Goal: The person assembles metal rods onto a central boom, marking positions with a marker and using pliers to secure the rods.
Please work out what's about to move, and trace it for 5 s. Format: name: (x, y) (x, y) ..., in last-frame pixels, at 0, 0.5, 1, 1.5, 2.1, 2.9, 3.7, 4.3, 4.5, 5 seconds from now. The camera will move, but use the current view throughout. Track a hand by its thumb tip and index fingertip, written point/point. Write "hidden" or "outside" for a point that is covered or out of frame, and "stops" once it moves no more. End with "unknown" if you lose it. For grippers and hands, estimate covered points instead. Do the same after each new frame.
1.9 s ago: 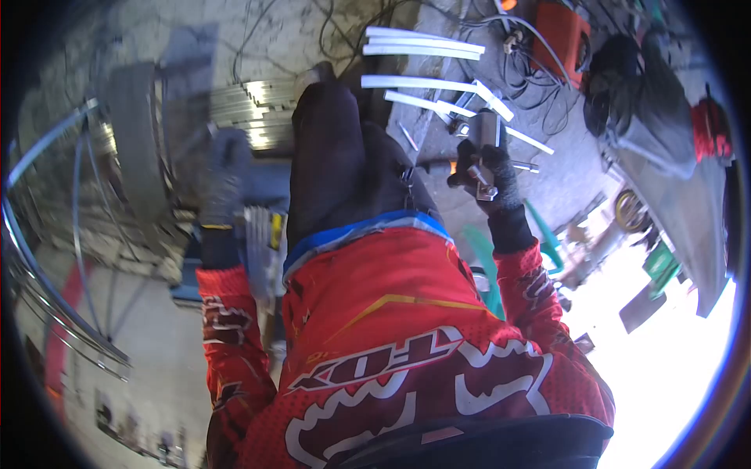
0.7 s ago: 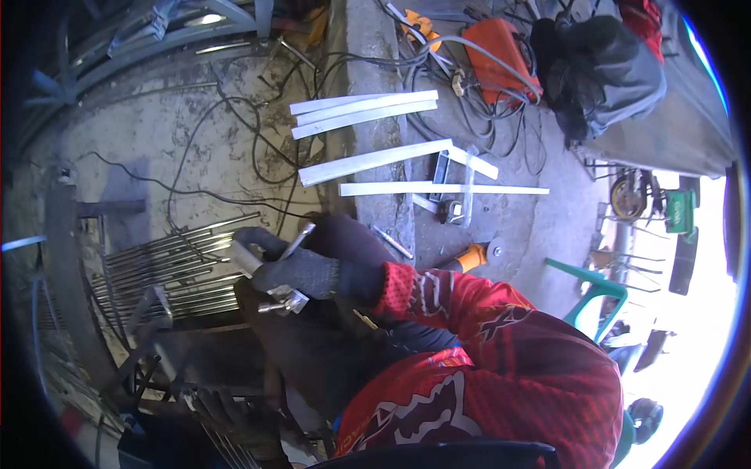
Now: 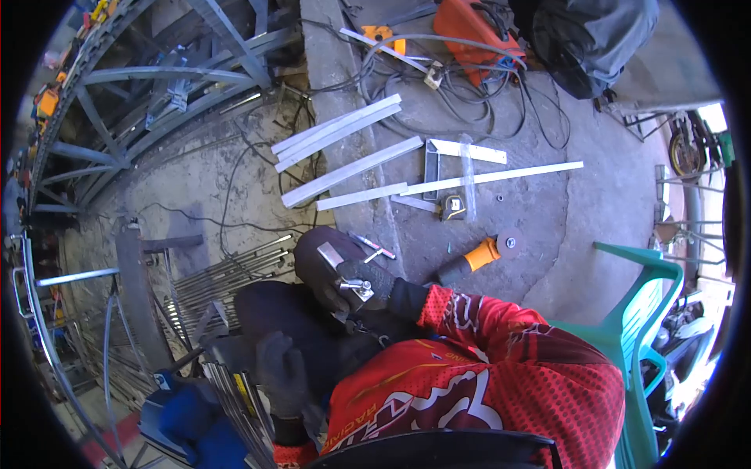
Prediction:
steel angle jig with clamp screw: (343, 270) (343, 271) (352, 264) (391, 244) (348, 267) (350, 273) (375, 219) (360, 223) (362, 220) (367, 218)
short aluminium bar: hidden hidden hidden hidden hidden (338, 128) (316, 190) (321, 238) (326, 242) (337, 254)
short aluminium bar: (338, 136) (338, 136) (341, 133) (341, 149) (344, 154) (327, 157) stops
left hand: (294, 352)/(290, 343) (273, 168)/(265, 166) (285, 149)/(287, 152) (280, 162)/(282, 163) (289, 181)/(284, 169) (281, 176)/(278, 163) (310, 291)/(304, 282) (341, 329)/(329, 299) (344, 336)/(318, 301) (350, 351)/(318, 321)
right hand: (339, 280)/(339, 287) (341, 293)/(331, 285) (346, 257)/(334, 255) (393, 237)/(360, 237) (342, 283)/(331, 275) (344, 275)/(337, 257) (386, 210)/(341, 207) (364, 221)/(354, 212) (361, 224)/(352, 214) (360, 222)/(349, 209)

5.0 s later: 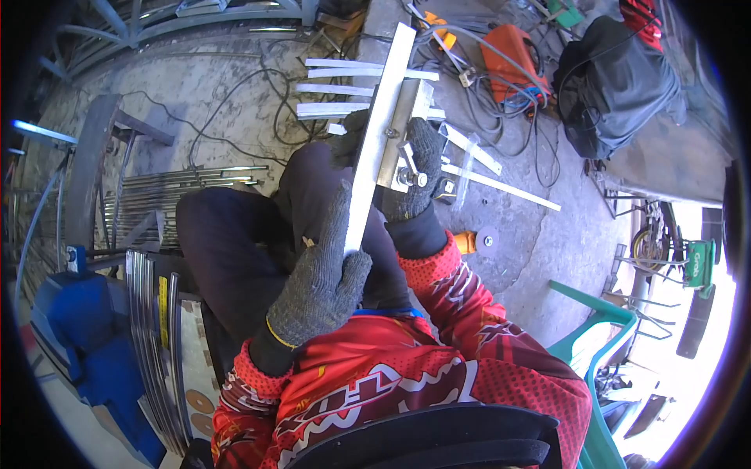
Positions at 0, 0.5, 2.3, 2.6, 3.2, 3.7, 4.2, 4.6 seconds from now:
steel angle jig with clamp screw: (402, 136) (400, 134) (453, 17) (414, 111) (395, 168) (415, 79) (446, 39) (394, 141)
short aluminium bar: (373, 147) (368, 144) (364, 158) (357, 166) (358, 185) (359, 186) (382, 183) (353, 182)
left hand: (355, 256)/(344, 192) (355, 261)/(337, 192) (342, 287)/(323, 217) (347, 265)/(329, 208) (358, 256)/(338, 193) (366, 275)/(344, 211) (370, 281)/(356, 213) (364, 263)/(337, 198)
right hand: (395, 137)/(387, 122) (389, 134)/(381, 116) (459, 11)/(435, 3) (419, 113)/(415, 95) (361, 199)/(370, 166) (377, 121)/(392, 87) (456, 41)/(435, 29) (366, 156)/(381, 124)

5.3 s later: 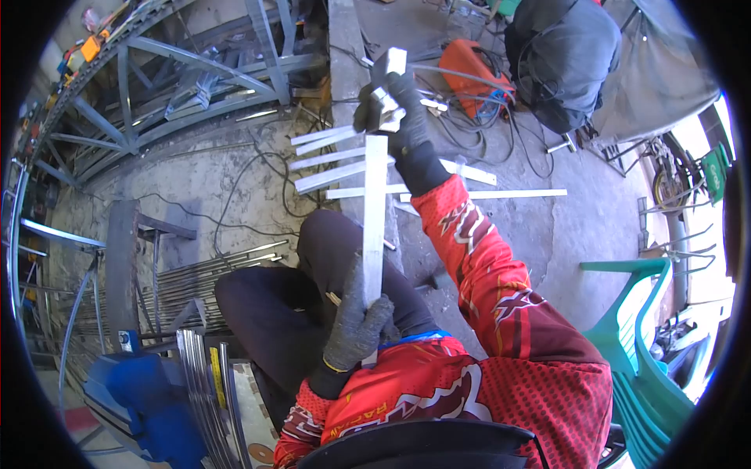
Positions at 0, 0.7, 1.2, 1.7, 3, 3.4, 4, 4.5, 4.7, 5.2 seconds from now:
steel angle jig with clamp screw: (391, 87) (384, 154) (406, 140) (389, 168) (386, 222) (392, 196) (371, 175) (368, 174) (366, 247) (355, 227)
short aluminium bar: (373, 240) (363, 238) (374, 230) (365, 241) (362, 257) (362, 251) (349, 241) (345, 237) (333, 241) (329, 238)
left hand: (381, 303)/(353, 256) (378, 299)/(348, 251) (379, 302)/(353, 255) (377, 299)/(350, 253) (377, 304)/(353, 261) (374, 327)/(357, 286) (360, 305)/(338, 264) (364, 302)/(339, 264) (354, 299)/(325, 260) (348, 295)/(324, 258)
right hand: (397, 79)/(377, 75) (364, 189)/(371, 155) (420, 132)/(398, 124) (370, 189)/(376, 166) (389, 225)/(378, 215) (385, 203)/(382, 190) (362, 198)/(363, 172) (348, 203)/(350, 174) (358, 266)/(347, 240) (345, 247)/(341, 230)

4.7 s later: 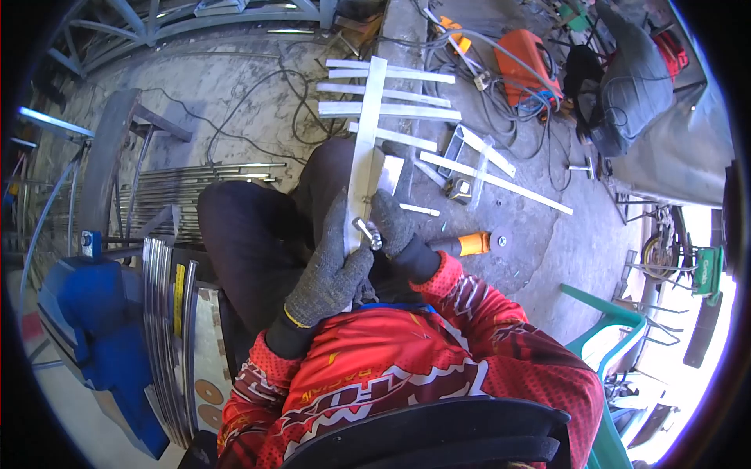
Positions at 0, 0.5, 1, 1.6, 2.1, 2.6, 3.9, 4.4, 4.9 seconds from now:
steel angle jig with clamp screw: (381, 193) (378, 169) (397, 142) (401, 133) (385, 138) (370, 157) (345, 189) (331, 200) (328, 183)
short aluminium bar: (360, 176) (354, 171) (360, 171) (362, 166) (356, 152) (342, 137) (320, 138) (304, 134) (299, 124)
left hand: (364, 248)/(345, 194) (356, 241)/(341, 192) (356, 245)/(348, 197) (355, 228)/(357, 196) (352, 209)/(353, 180) (333, 201)/(327, 162) (311, 180)/(310, 147) (299, 170)/(299, 143) (296, 162)/(295, 137)
right hand: (365, 211)/(364, 180) (361, 186)/(361, 167) (406, 142)/(402, 126) (389, 147)/(404, 116) (381, 139)/(387, 105) (352, 169)/(357, 144) (340, 181)/(344, 139) (328, 192)/(328, 159) (325, 192)/(324, 165)

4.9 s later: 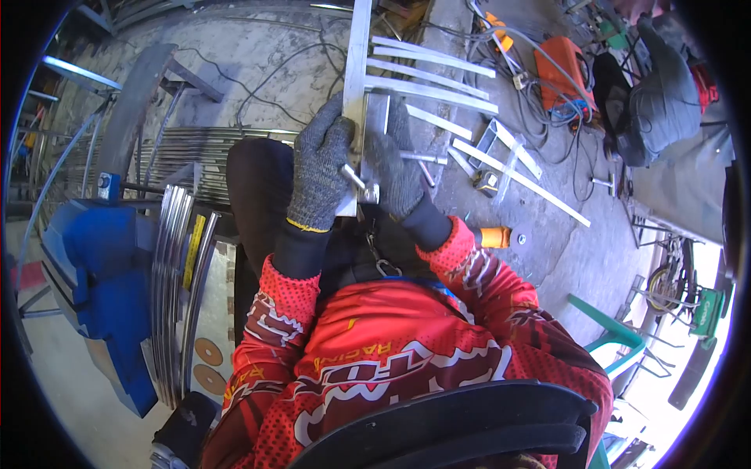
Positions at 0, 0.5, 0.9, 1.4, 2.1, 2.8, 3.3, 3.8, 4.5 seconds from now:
steel angle jig with clamp screw: (373, 147) (391, 183) (383, 158) (369, 196) (385, 153) (401, 56) (398, 127) (371, 185) (400, 110)
short aluminium bar: (353, 84) (337, 60) (358, 79) (345, 68) (360, 70) (373, 84) (384, 74) (372, 50) (379, 96)
left hand: (345, 120)/(346, 97) (335, 88)/(331, 64) (349, 108)/(348, 82) (341, 91)/(344, 73) (352, 96)/(351, 72) (360, 134)/(359, 105) (365, 125)/(364, 92) (349, 110)/(350, 76) (372, 156)/(372, 118)
right hand: (370, 155)/(371, 128) (370, 183)/(364, 172) (377, 162)/(378, 131) (369, 179)/(368, 152) (378, 173)/(375, 145) (385, 81)/(392, 47) (378, 135)/(386, 106) (374, 154)/(373, 113) (395, 105)/(422, 58)

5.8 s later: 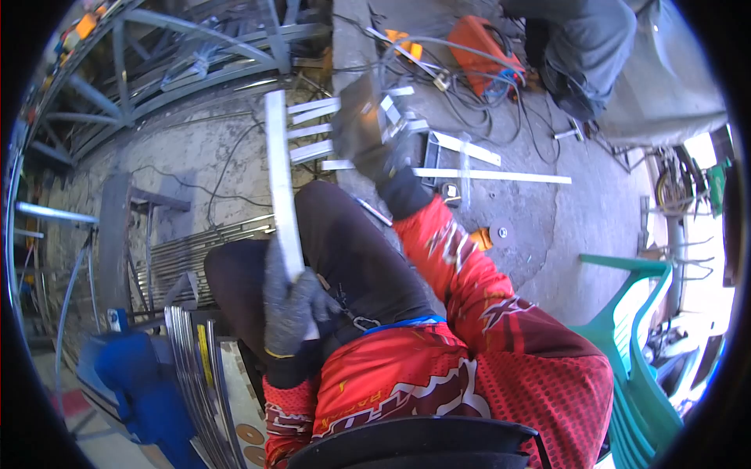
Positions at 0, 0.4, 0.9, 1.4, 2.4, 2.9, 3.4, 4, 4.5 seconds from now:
steel angle jig with clamp screw: (370, 117) (347, 213) (400, 232) (359, 239) (359, 214) (358, 218) (362, 222) (413, 175) (421, 141)
short aluminium bar: (283, 211) (282, 191) (317, 109) (369, 87) (356, 87) stops
short aluminium bar: (322, 113) (322, 113) (322, 113) (322, 113) (322, 113) (362, 106) (326, 72) (385, 208) (384, 196)
left hand: (310, 276)/(279, 236) (290, 239)/(275, 206) (294, 142)/(298, 119) (332, 90)/(342, 80) (346, 109)/(344, 101) (342, 112)/(347, 98) (301, 115)/(302, 111) (381, 277)/(372, 241) (386, 289)/(365, 243)
right hand: (385, 106)/(356, 104) (353, 199)/(327, 209) (388, 243)/(380, 245) (359, 255)/(352, 255) (355, 234)/(346, 233) (357, 250)/(352, 243) (364, 231)/(347, 228) (423, 164)/(404, 160) (438, 133)/(412, 123)

